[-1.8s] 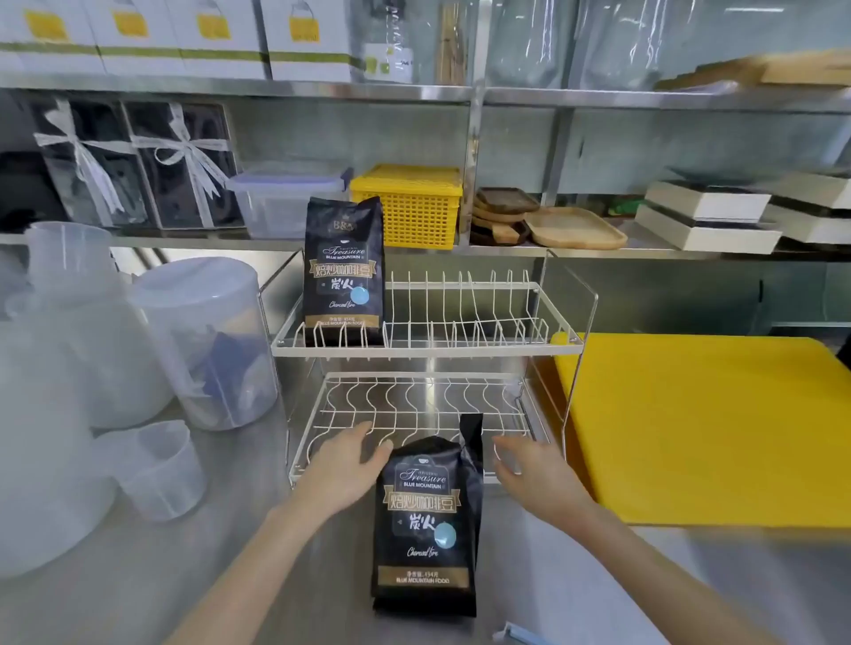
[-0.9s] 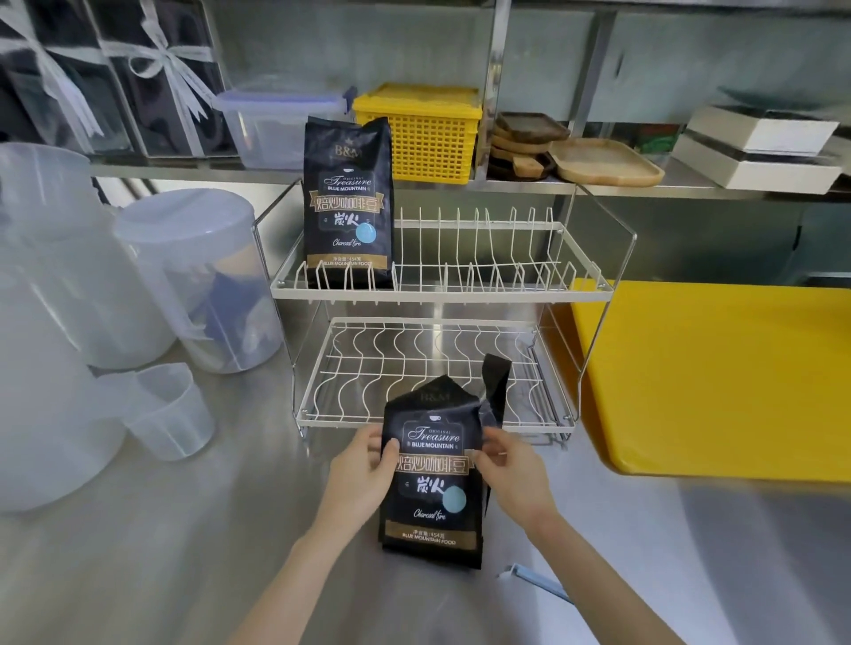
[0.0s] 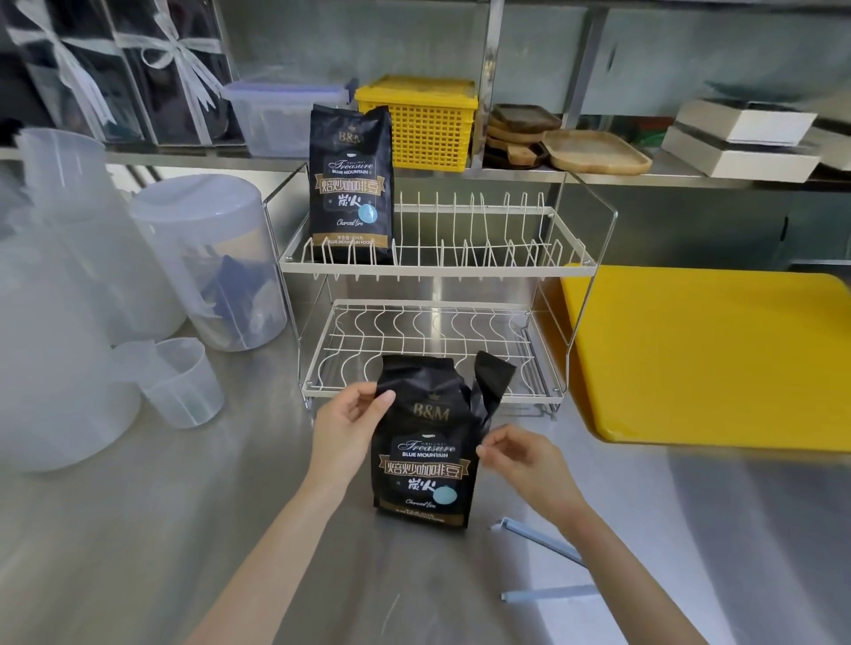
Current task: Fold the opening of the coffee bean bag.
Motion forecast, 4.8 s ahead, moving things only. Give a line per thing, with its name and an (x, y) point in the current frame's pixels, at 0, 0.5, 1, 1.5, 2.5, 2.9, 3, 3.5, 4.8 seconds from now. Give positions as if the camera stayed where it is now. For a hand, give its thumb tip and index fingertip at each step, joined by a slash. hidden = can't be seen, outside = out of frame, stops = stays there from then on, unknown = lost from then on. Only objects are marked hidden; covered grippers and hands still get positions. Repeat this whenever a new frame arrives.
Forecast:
black coffee bean bag: (427, 446) (433, 454) (435, 455) (433, 450) (439, 446) (441, 447) (438, 447) (439, 459) (441, 484)
left hand: (388, 393)/(387, 392) (404, 408)/(406, 400) (398, 415)/(388, 415) (410, 410)/(408, 392) (408, 425)/(413, 414) (404, 425)/(407, 420) (399, 422)/(396, 418) (411, 444)/(417, 414) (403, 441)/(414, 435)
right hand: (478, 447)/(483, 452) (441, 373)/(437, 354) (434, 372)/(425, 364) (465, 379)/(467, 337) (479, 421)/(483, 416) (485, 431)/(489, 431) (485, 428)/(492, 425) (479, 438)/(479, 413) (489, 438)/(482, 426)

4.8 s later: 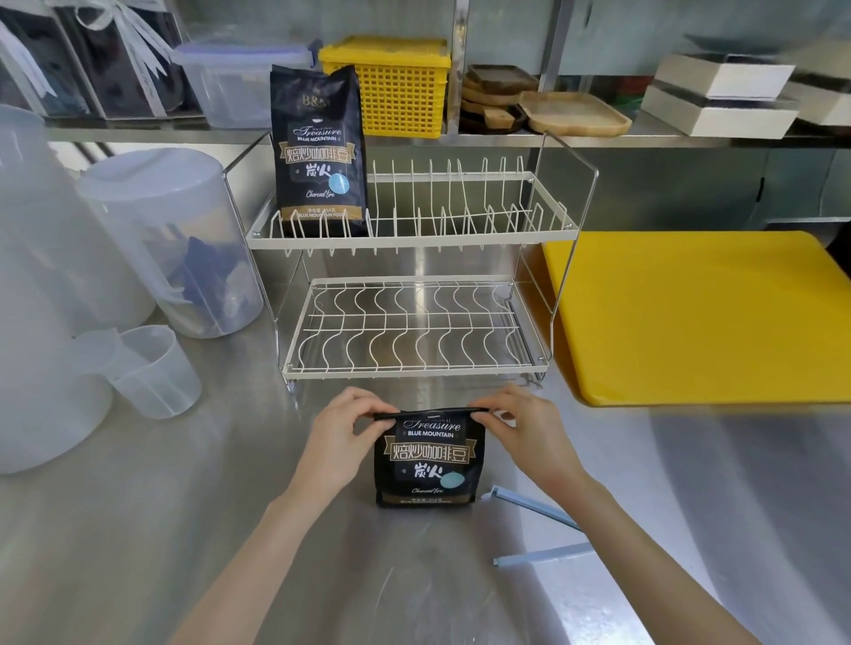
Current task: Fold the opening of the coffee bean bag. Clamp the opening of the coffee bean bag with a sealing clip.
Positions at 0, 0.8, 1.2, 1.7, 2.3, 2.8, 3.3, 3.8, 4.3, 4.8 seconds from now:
light blue sealing clip: (543, 529) (553, 535) (543, 518) (539, 434) (460, 406) (421, 399) (420, 405) (397, 403) (394, 409) (393, 415)
left hand: (388, 418)/(398, 411) (397, 426)/(391, 405) (394, 426)/(388, 405) (395, 426)/(387, 407) (390, 439)/(383, 409) (385, 438)/(381, 415) (384, 436)/(379, 409) (387, 435)/(390, 409) (373, 417)/(358, 395) (373, 421)/(365, 420)
right hand: (475, 410)/(467, 397) (557, 559)/(550, 514) (561, 535)/(554, 524) (546, 452)/(543, 442) (481, 418)/(481, 396) (446, 411)/(450, 367) (449, 415)/(454, 371) (428, 414)/(426, 385) (423, 417)/(420, 396) (425, 416)/(419, 388)

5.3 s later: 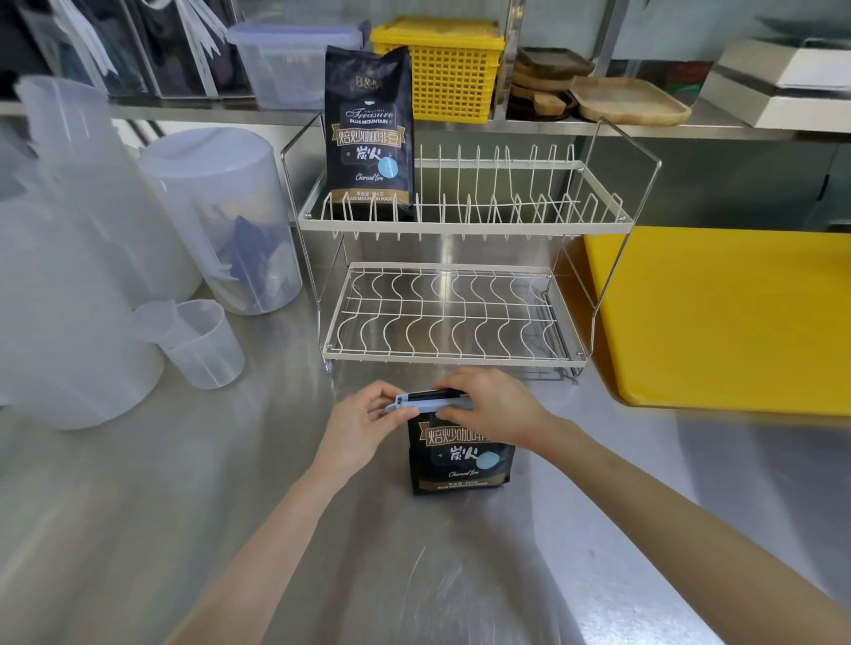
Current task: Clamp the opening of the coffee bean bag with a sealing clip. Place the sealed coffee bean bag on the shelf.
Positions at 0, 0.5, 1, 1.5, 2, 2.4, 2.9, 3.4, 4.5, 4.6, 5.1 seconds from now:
black coffee bean bag: (460, 446) (460, 448) (462, 450) (462, 442) (462, 442) (461, 438) (459, 431) (465, 411) (475, 133) (476, 126) (468, 127)
light blue sealing clip: (441, 402) (442, 407) (444, 409) (451, 403) (461, 401) (459, 395) (456, 385) (464, 364) (481, 63) (481, 55) (469, 70)
left hand: (416, 409)/(408, 404) (415, 412)/(398, 414) (419, 415)/(386, 420) (412, 406)/(401, 411) (412, 422)/(411, 412) (420, 421)/(410, 407) (423, 433)/(427, 428) (426, 416)/(434, 411) (422, 135)/(409, 115) (425, 123)/(412, 104) (430, 120)/(420, 108)
right hand: (437, 408)/(429, 386) (434, 412)/(430, 393) (436, 414)/(434, 395) (462, 410)/(460, 375) (507, 430)/(501, 415) (506, 418)/(497, 417) (500, 428)/(492, 419) (512, 409)/(505, 396) (538, 132)/(531, 118) (535, 117)/(528, 104) (511, 114)/(510, 107)

